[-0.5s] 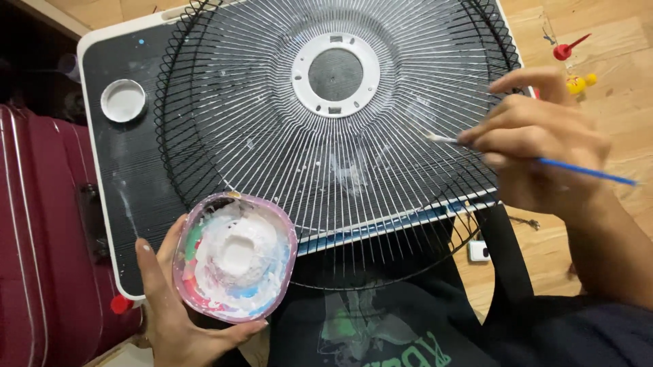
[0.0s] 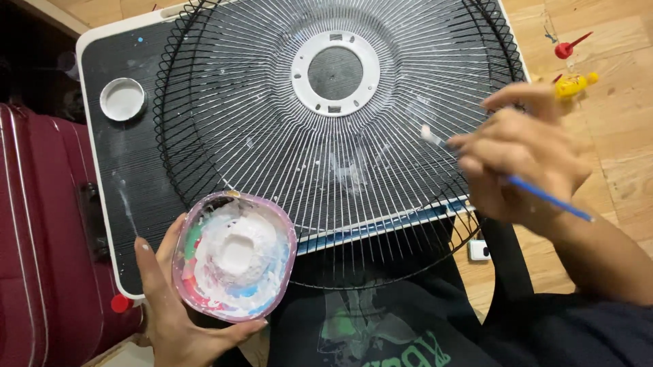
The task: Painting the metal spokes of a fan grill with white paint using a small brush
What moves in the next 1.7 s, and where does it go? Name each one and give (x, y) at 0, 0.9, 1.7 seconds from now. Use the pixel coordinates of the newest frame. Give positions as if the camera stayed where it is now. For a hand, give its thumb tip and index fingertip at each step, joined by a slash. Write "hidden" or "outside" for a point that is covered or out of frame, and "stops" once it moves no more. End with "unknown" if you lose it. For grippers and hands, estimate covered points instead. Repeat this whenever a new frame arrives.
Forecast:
blue-handled paintbrush: (508, 177) (537, 111) (552, 117)
right hand: (484, 144)/(474, 160) (501, 105)/(481, 108) (507, 116)/(501, 125)

